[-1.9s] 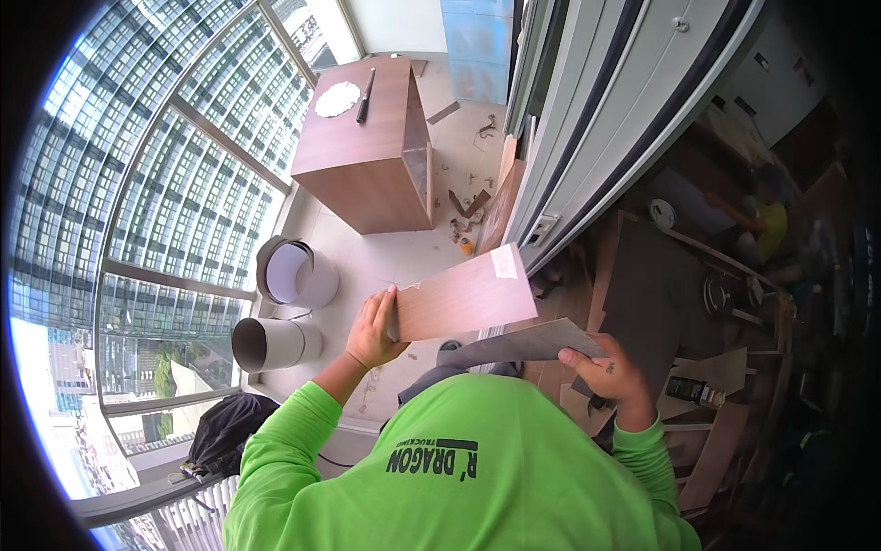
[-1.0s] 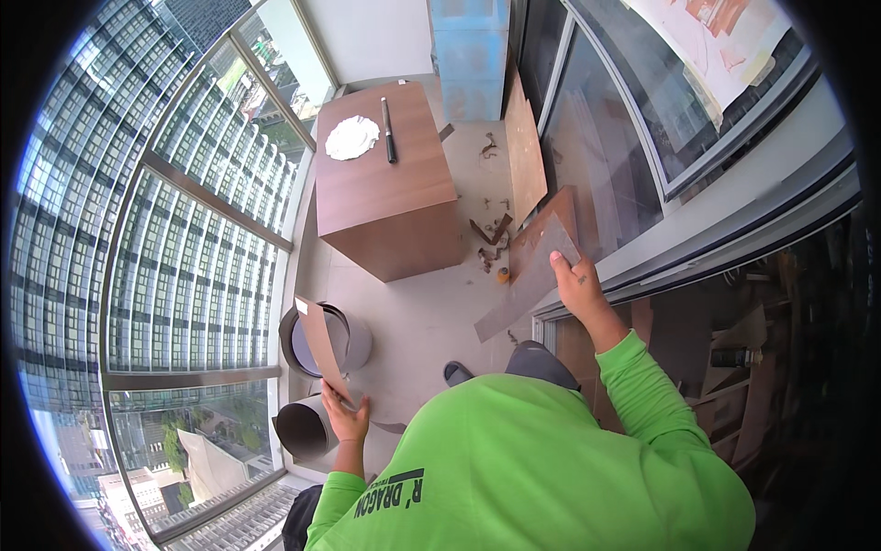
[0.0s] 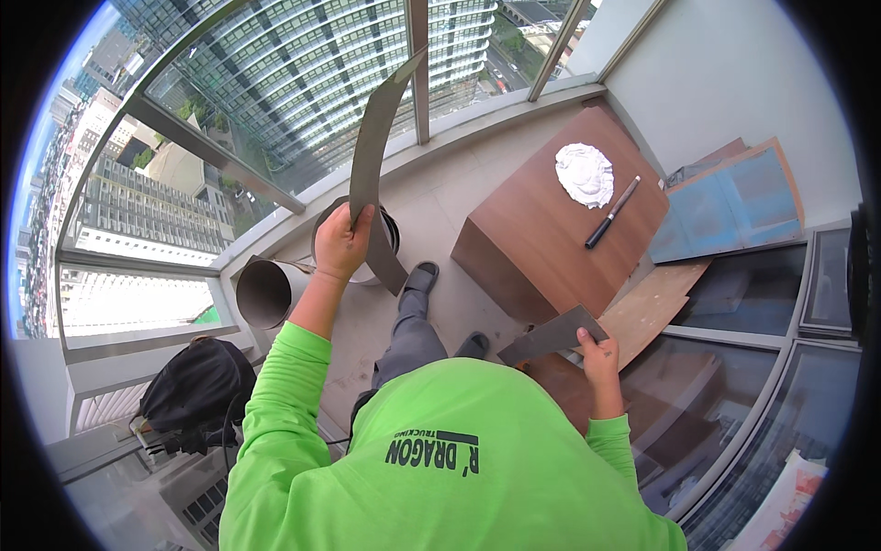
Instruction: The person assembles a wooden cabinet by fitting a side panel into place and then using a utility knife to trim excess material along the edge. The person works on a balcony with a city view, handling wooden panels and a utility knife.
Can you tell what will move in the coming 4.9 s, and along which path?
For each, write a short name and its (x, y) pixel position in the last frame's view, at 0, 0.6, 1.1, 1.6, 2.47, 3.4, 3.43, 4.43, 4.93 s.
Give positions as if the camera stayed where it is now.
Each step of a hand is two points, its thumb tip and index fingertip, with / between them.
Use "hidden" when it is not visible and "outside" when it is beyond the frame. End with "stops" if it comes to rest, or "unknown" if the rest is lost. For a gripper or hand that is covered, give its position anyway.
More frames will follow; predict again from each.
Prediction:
wood-grain laminate strip with white label: (369, 152) (461, 210) (475, 247) (477, 258) (478, 253) (473, 238) stops
gray-backed laminate strip: (551, 336) (547, 349) (539, 358) (531, 359) (530, 364) (524, 359) (524, 358) (520, 349) (518, 347)
left hand: (370, 209)/(367, 210) (439, 206)/(447, 192) (460, 250)/(474, 232) (463, 260)/(472, 238) (464, 260)/(483, 236) (464, 247)/(488, 227) stops
right hand: (579, 329)/(577, 324) (573, 353)/(575, 352) (570, 361)/(573, 366) (567, 364)/(568, 377) (573, 374)/(571, 384) (564, 368)/(566, 377) (564, 368)/(566, 377) (562, 359)/(563, 370) (559, 359)/(561, 372)

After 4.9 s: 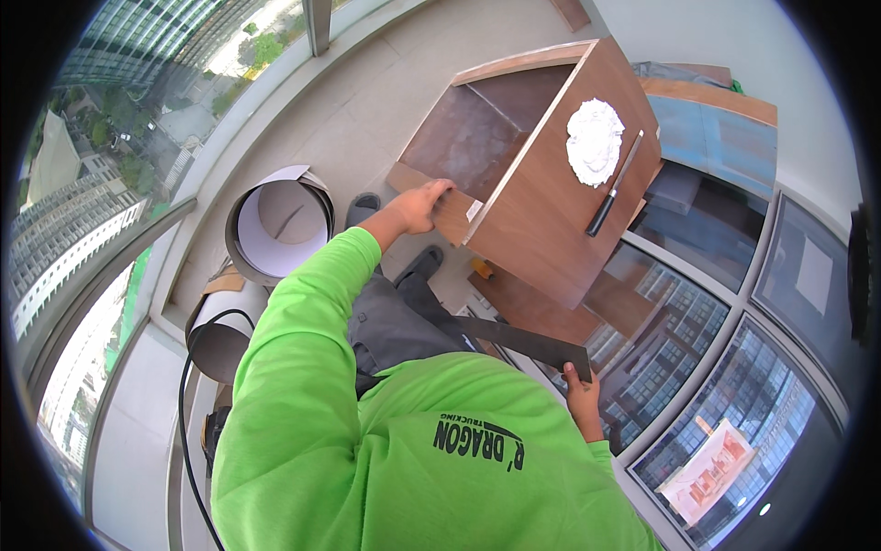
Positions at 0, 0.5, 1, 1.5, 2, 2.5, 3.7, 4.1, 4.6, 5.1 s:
wood-grain laminate strip with white label: (435, 204) (433, 202) (368, 133) (396, 173) (431, 285) (525, 421) (536, 474) (531, 458) (527, 470) (528, 471)
gray-backed laminate strip: (523, 343) (525, 343) (519, 335) (506, 333) (496, 330) (532, 431) hidden hidden hidden hidden
left hand: (430, 221)/(452, 187) (427, 216)/(447, 181) (368, 155)/(361, 104) (393, 194)/(382, 140) (418, 302)/(433, 248) (494, 433)/(533, 410) (505, 469)/(540, 452) (503, 468)/(536, 448) (494, 459)/(536, 448) (498, 463)/(538, 449)
right hand: (568, 363)/(566, 363) (568, 363)/(565, 362) (559, 358)/(556, 360) (546, 358)/(542, 358) (534, 369)/(530, 362) (547, 450)/(538, 440) (530, 502)/(527, 485) (532, 496)/(530, 486) (531, 493)/(536, 479) (525, 494)/(541, 480)

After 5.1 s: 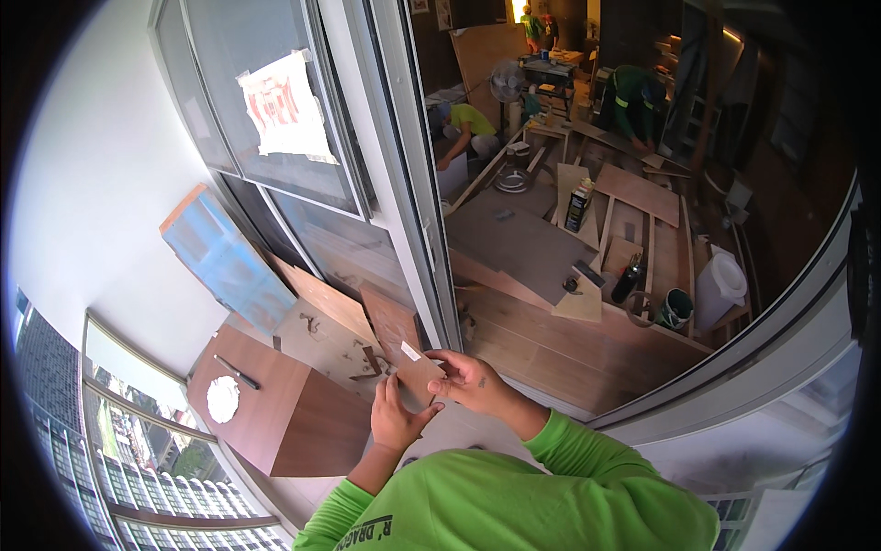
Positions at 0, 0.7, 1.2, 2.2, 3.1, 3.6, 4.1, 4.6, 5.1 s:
wood-grain laminate strip with white label: (420, 377) (432, 382) (431, 379) (433, 379) (428, 384) (434, 383) (428, 393) (438, 395) (357, 427)
left hand: (439, 409)/(395, 373) (458, 427)/(427, 370) (460, 422)/(430, 373) (464, 421)/(425, 370) (460, 423)/(421, 375) (463, 425)/(425, 378) (457, 421)/(426, 386) (405, 464)/(413, 465) (354, 471)/(370, 467)
right hand: (431, 383)/(423, 355) (436, 415)/(414, 338) (435, 408)/(418, 332) (439, 407)/(415, 335) (434, 415)/(410, 344) (434, 416)/(411, 342) (437, 401)/(421, 337) (435, 384)/(425, 329) (340, 408)/(329, 352)

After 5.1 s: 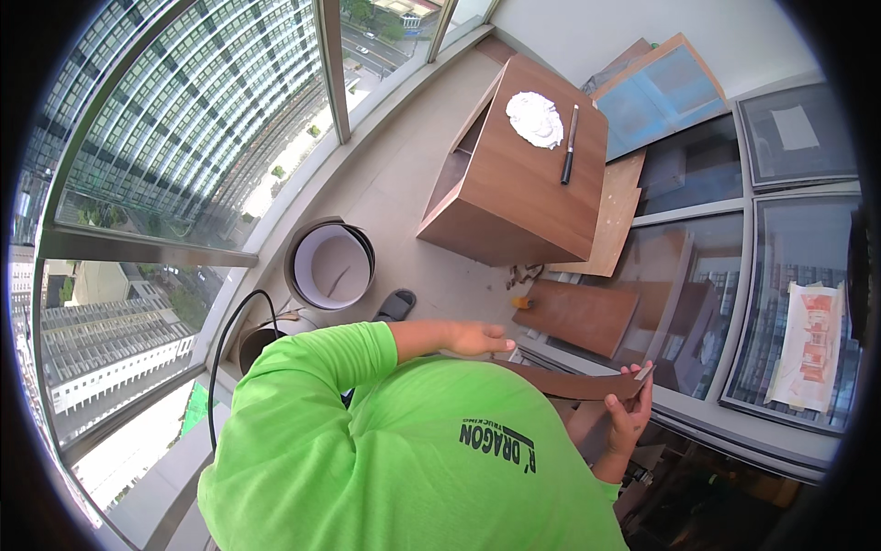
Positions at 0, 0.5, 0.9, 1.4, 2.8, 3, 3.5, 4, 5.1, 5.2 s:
wood-grain laminate strip with white label: (571, 384) (564, 352) (583, 378) (573, 396) (573, 448) (585, 450) (583, 435) (597, 422) (588, 458) (594, 463)
left hand: (504, 355)/(501, 361) (482, 347)/(484, 351) (470, 293)/(444, 297) (521, 387)/(533, 373) (568, 442)/(567, 436) (581, 441)/(581, 433) (581, 426)/(578, 417) (591, 417)/(590, 407) (579, 438)/(579, 434) (585, 442)/(588, 440)
right hand: (609, 397)/(646, 363) (600, 369)/(639, 336) (595, 389)/(643, 376) (586, 400)/(632, 411) (451, 486)/(447, 487) (459, 485)/(449, 484) (473, 480)/(473, 478) (495, 466)/(487, 467) (604, 475)/(594, 473) (606, 479)/(603, 473)

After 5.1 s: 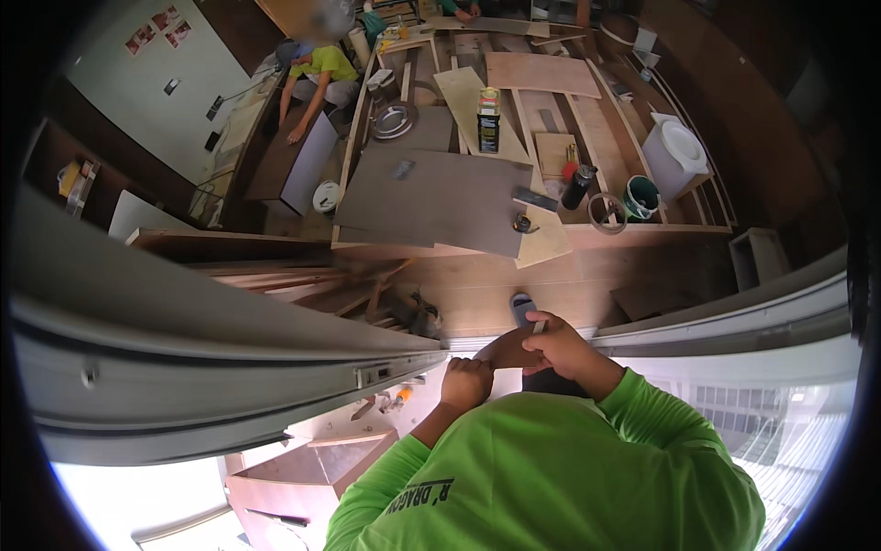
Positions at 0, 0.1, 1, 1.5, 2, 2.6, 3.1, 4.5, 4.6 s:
wood-grain laminate strip with white label: (509, 350) (512, 331) (420, 149) (447, 175) hidden hidden hidden hidden hidden
left hand: (489, 371)/(485, 371) (491, 360)/(486, 353) (485, 440)/(476, 446) (528, 447)/(520, 454) (534, 460)/(531, 466) (474, 490)/(488, 492) (444, 520)/(447, 515) (324, 497)/(347, 478) (322, 495)/(347, 476)
right hand: (522, 342)/(526, 317) (527, 323)/(522, 299) (488, 138)/(481, 142) (512, 170)/(510, 172) (535, 245)/(538, 245) (518, 294)/(520, 296) (367, 424)/(364, 417) unknown

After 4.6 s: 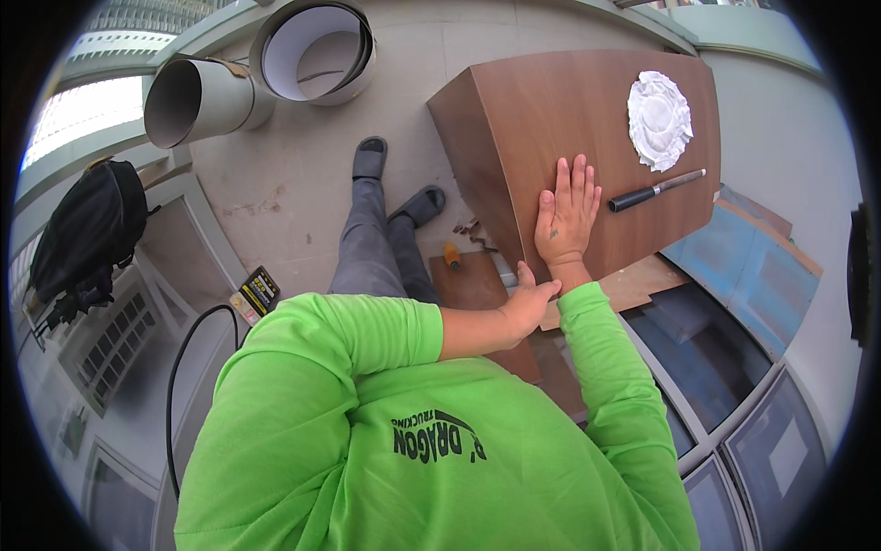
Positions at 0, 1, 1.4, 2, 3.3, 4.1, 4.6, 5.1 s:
brown wooden cabinet: (578, 160) (578, 160) (578, 160) (578, 160) (578, 160) (593, 149) (600, 138) (605, 112)
long black-handled blade tool: (657, 190) (657, 190) (657, 190) (657, 190) (656, 179) (574, 284) (557, 266) (544, 207)
left hand: (559, 278)/(518, 266) (477, 97)/(465, 73) (465, 90)/(459, 69) (471, 96)/(472, 92) (445, 60)/(439, 59) (503, 55)/(484, 62) (540, 23)/(518, 29) outside

